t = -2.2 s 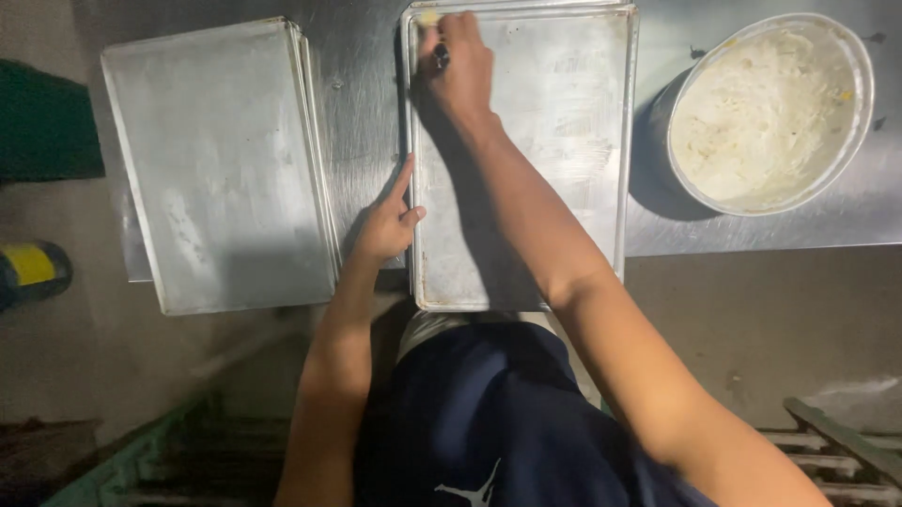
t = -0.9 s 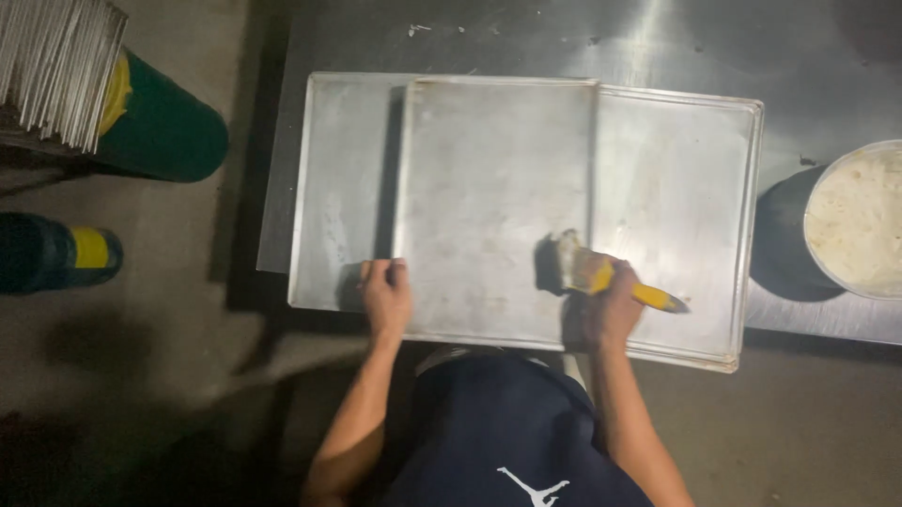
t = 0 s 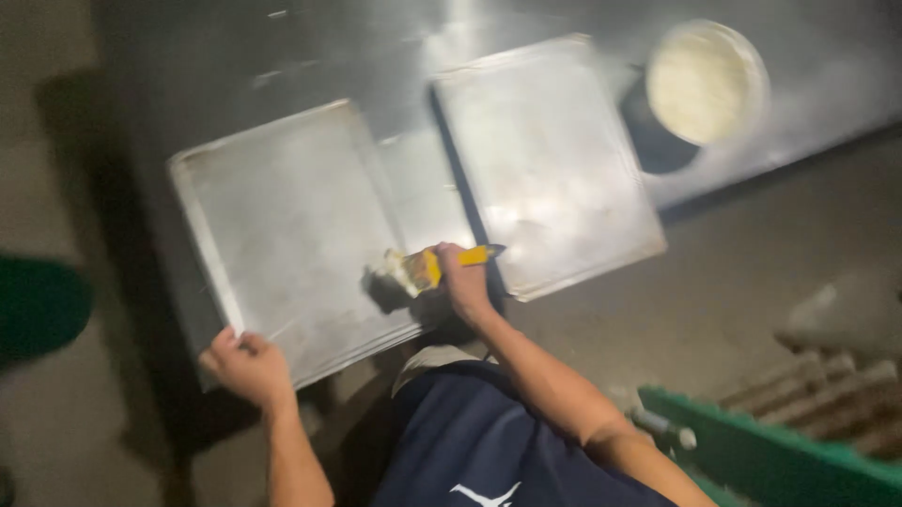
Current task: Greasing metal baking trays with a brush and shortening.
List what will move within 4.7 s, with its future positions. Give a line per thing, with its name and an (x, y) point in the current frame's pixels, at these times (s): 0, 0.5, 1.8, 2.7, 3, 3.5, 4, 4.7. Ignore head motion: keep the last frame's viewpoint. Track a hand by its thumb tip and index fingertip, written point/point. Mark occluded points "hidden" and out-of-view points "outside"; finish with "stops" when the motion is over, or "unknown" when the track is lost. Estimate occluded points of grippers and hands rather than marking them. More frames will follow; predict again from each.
yellow-handled brush: (440, 263) (652, 328) (776, 213) (739, 124) (769, 137) (671, 224) (547, 236) (546, 171)
metal baking tray: (296, 242) (316, 261) stops
metal baking tray: (550, 166) (550, 166) (532, 160) (537, 150) stops
left hand: (250, 337)/(239, 330) (450, 255)/(423, 228) (535, 279)/(537, 269) (523, 306)/(529, 312) (478, 249)/(447, 230) (486, 230)/(457, 192) (486, 223)/(454, 183) (488, 224)/(456, 182)
right hand: (447, 246)/(432, 255) (669, 317)/(650, 314) (793, 201)/(770, 199) (743, 104)/(749, 113) (769, 126)/(748, 125) (665, 213)/(659, 203) (550, 232)/(547, 235) (545, 170)/(539, 168)

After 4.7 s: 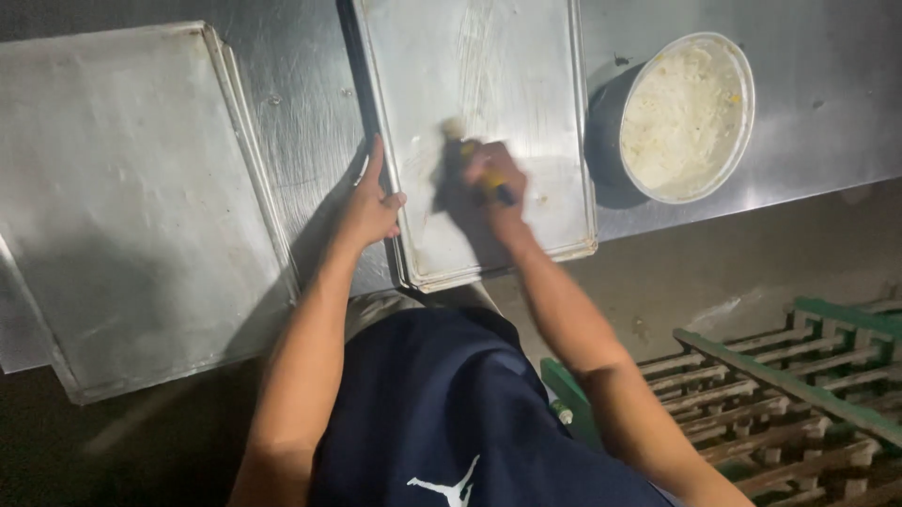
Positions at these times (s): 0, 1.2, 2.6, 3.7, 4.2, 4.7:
yellow-handled brush: (479, 162) (412, 75) (585, 213) (517, 318) (789, 262) (824, 206)
metal baking tray: (482, 120) (482, 120) (427, 159) (167, 229) stops
left hand: (400, 200)/(372, 136) (416, 200)/(390, 144) (337, 213)/(326, 199) (158, 324)/(133, 306) (432, 224)/(410, 175) (418, 198)/(399, 143)
right hand: (478, 160)/(473, 155) (423, 55)/(417, 41) (596, 200)/(579, 185) (530, 309)/(518, 297) (806, 249)/(793, 244) (831, 189)/(810, 178)

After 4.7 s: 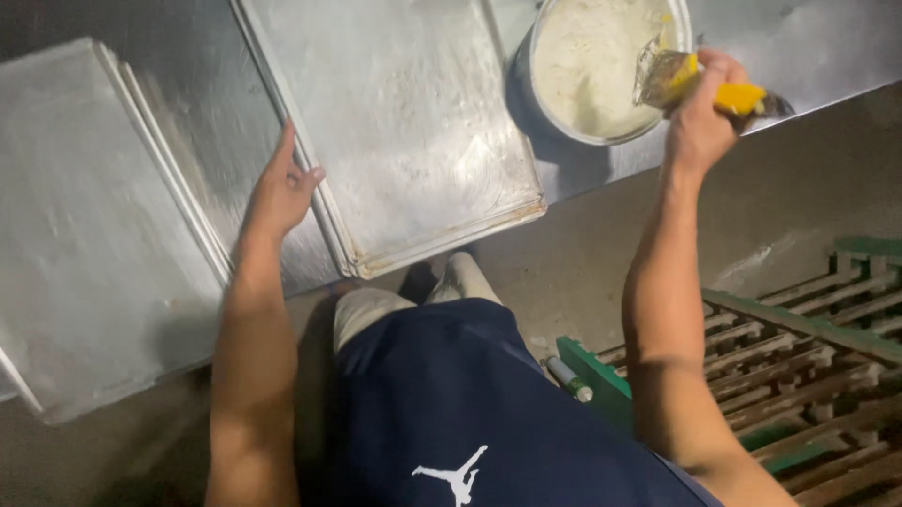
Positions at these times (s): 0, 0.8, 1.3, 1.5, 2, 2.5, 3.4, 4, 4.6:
yellow-handled brush: (708, 89) (372, 250) (498, 152) (373, 178) (465, 47) outside outside (531, 160) (590, 138)
metal baking tray: (395, 106) (395, 106) (395, 106) (395, 106) (395, 106) (395, 106) (395, 106) (416, 111) (419, 103)
left hand: (317, 175)/(283, 123) (335, 170)/(293, 110) (336, 171)/(285, 108) (329, 177)/(285, 110) (332, 172)/(288, 106) (335, 172)/(286, 107) (344, 171)/(301, 106) (344, 198)/(331, 176) (354, 235)/(346, 230)
right hand: (707, 67)/(687, 64) (379, 238)/(372, 227) (494, 144)/(492, 137) (381, 171)/(379, 160) (457, 42)/(457, 29) outside outside (534, 134)/(516, 133) (607, 123)/(588, 117)

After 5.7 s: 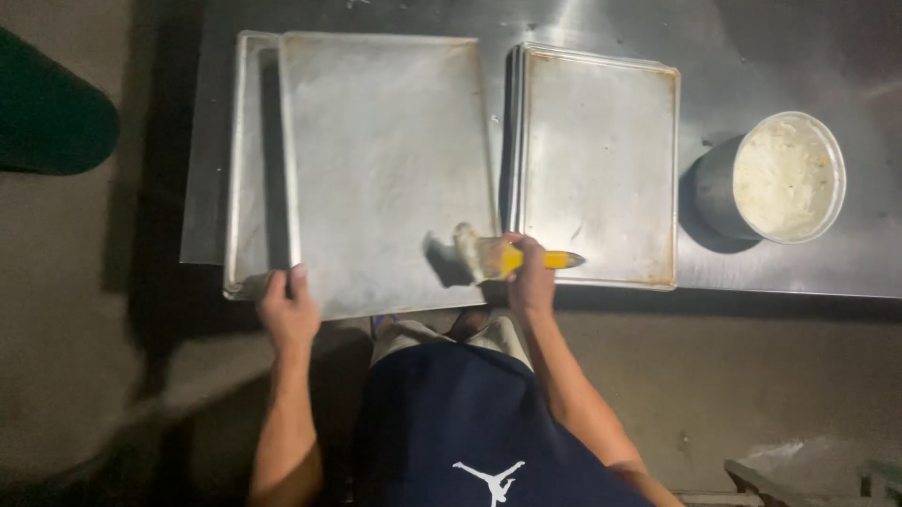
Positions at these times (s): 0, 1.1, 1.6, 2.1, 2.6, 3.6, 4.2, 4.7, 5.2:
yellow-handled brush: (516, 258) (667, 323) (846, 235) (774, 256) (690, 284) (610, 239) (648, 168) (662, 122) (589, 117)
metal baking tray: (392, 172) (331, 174) stops
left hand: (303, 265)/(299, 276) (234, 269)/(236, 267) (512, 231)/(498, 189) (512, 221)/(508, 162) (513, 216)/(513, 159) (519, 223)/(512, 166) (521, 219)/(515, 163) (519, 216)/(510, 163) (526, 216)/(518, 166)
right hand: (532, 242)/(515, 235) (684, 314)/(669, 303) (865, 228)/(851, 227) (794, 244)/(772, 238) (691, 279)/(687, 269) (613, 238)/(611, 239) (648, 166)/(644, 167) (657, 118)/(653, 119) (593, 107)/(591, 117)

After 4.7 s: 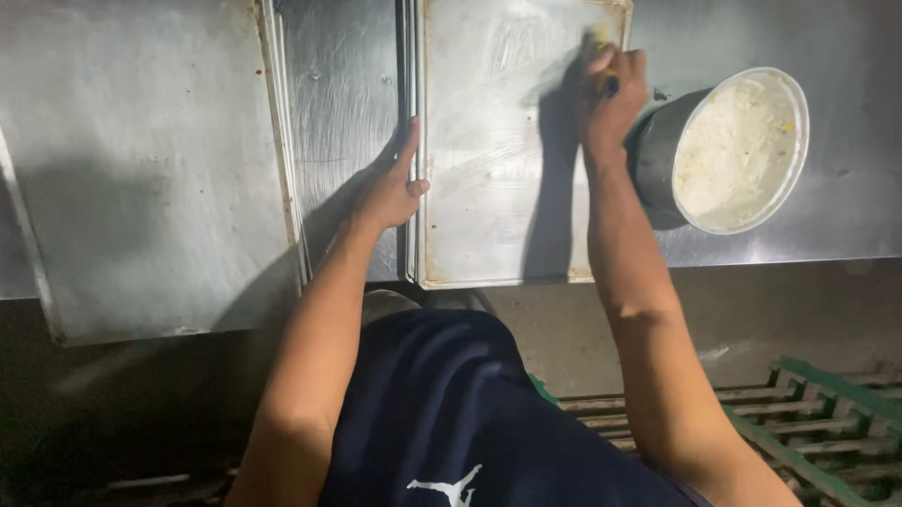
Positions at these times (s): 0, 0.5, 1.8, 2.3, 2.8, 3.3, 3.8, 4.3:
yellow-handled brush: (603, 63) (507, 57) (620, 234) (579, 259) (375, 267) (308, 246) (356, 260) (800, 264)
metal baking tray: (519, 134) (519, 134) (536, 150) (478, 184) (202, 195) (111, 164) (157, 194) (157, 194)
left hand: (427, 185)/(412, 118) (436, 185)/(422, 122) (420, 245)/(408, 247) (369, 253)/(355, 254) (123, 270)/(132, 271) (52, 264)/(25, 252) (70, 280)/(39, 265) (372, 244)/(356, 202)
right hand: (596, 57)/(593, 57) (511, 42)/(510, 57) (632, 220)/(610, 214) (596, 251)/(577, 240) (374, 269)/(377, 250) (315, 232)/(300, 229) (377, 245)/(361, 240) (825, 262)/(802, 250)

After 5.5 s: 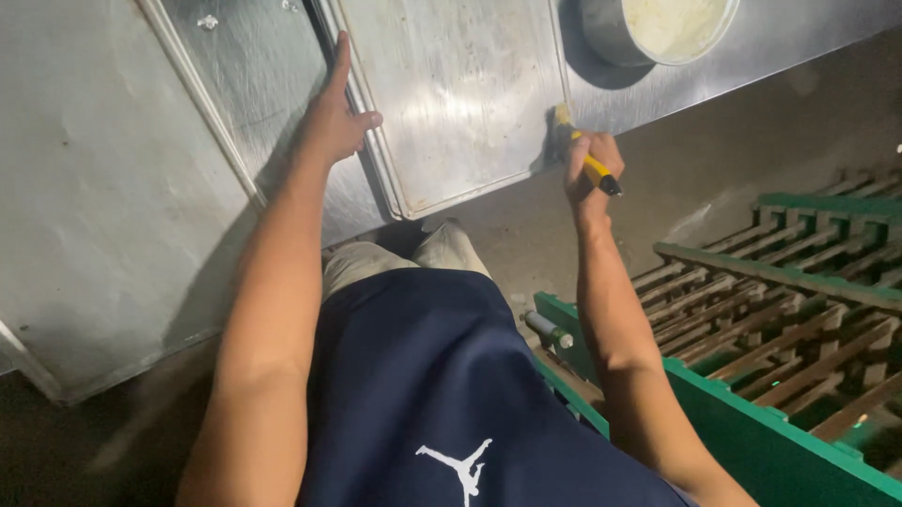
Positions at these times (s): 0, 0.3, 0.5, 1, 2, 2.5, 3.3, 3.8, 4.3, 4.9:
yellow-handled brush: (585, 155) (441, 208) (482, 160) (420, 137) outside outside (598, 81) (526, 122) (269, 166) (286, 174)
metal baking tray: (458, 59) (458, 59) (458, 59) (458, 59) (458, 59) (458, 59) (473, 22) (372, 59) (22, 130) outside
left hand: (379, 121)/(339, 31) (388, 121)/(343, 36) (385, 119)/(340, 34) (378, 117)/(342, 34) (386, 100)/(350, 25) (384, 104)/(351, 29) (388, 136)/(377, 131) (271, 142)/(264, 156) outside outside
right hand: (583, 141)/(575, 135) (445, 190)/(435, 181) (479, 148)/(470, 147) (424, 119)/(419, 116) outside outside (605, 59)/(580, 64) (528, 98)/(510, 99) (258, 144)/(243, 146) (278, 152)/(264, 160)

